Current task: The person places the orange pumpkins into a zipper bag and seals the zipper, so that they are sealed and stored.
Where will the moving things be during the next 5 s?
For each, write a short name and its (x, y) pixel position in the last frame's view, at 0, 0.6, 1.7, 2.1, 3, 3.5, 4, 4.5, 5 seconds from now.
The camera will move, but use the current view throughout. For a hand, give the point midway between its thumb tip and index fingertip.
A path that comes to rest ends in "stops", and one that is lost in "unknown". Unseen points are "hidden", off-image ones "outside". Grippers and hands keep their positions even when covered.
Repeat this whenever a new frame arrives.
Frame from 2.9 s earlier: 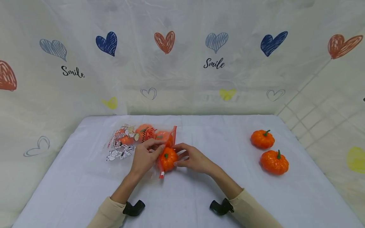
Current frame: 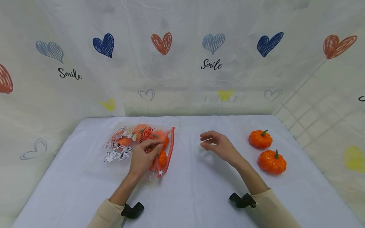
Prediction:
right hand: (205, 141) (222, 135) (253, 130) (263, 129) (273, 131) (272, 134) (270, 135) (267, 136) (267, 137)

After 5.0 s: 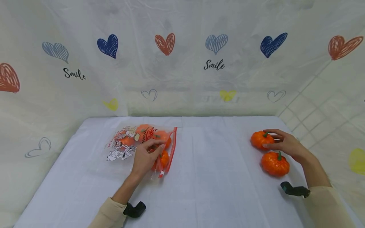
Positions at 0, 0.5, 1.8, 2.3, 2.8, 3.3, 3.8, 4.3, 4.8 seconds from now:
small orange pumpkin: (262, 140) (265, 135) (248, 130) (242, 133) (230, 136) (220, 140) (209, 144) (202, 148) (196, 152)
right hand: (270, 138) (272, 134) (256, 128) (250, 133) (241, 136) (230, 140) (220, 144) (212, 148) (206, 151)

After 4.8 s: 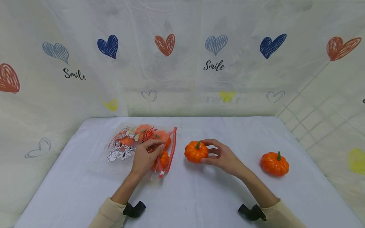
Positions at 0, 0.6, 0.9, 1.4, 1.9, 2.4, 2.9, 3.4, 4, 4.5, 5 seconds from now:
small orange pumpkin: (196, 152) (191, 154) (189, 155) (184, 158) (179, 161) (175, 163) (172, 163) (169, 162) (167, 161) (166, 162) (164, 162)
right hand: (206, 151) (200, 153) (197, 154) (193, 157) (188, 159) (185, 161) (182, 161) (179, 161) (175, 161) (175, 162) (174, 164)

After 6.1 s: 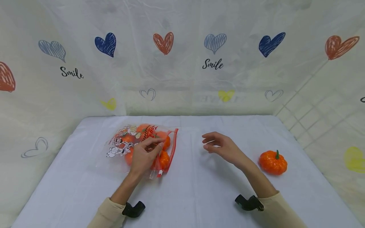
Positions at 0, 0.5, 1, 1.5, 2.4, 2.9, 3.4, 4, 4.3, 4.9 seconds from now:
right hand: (208, 143) (221, 138) (231, 137) (242, 135) (264, 137) (273, 139) (278, 144) (281, 152) (282, 158) (278, 156)

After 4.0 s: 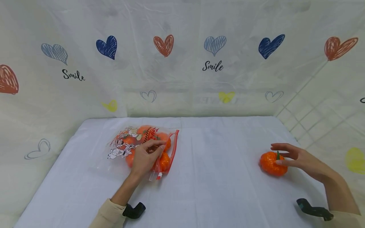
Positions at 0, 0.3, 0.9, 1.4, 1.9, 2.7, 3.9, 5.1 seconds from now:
small orange pumpkin: (274, 164) (274, 163) (270, 159) (261, 156) (253, 152) (232, 153) (210, 155) (193, 159)
right hand: (281, 153) (283, 159) (279, 157) (271, 154) (261, 150) (244, 150) (220, 153) (203, 157)

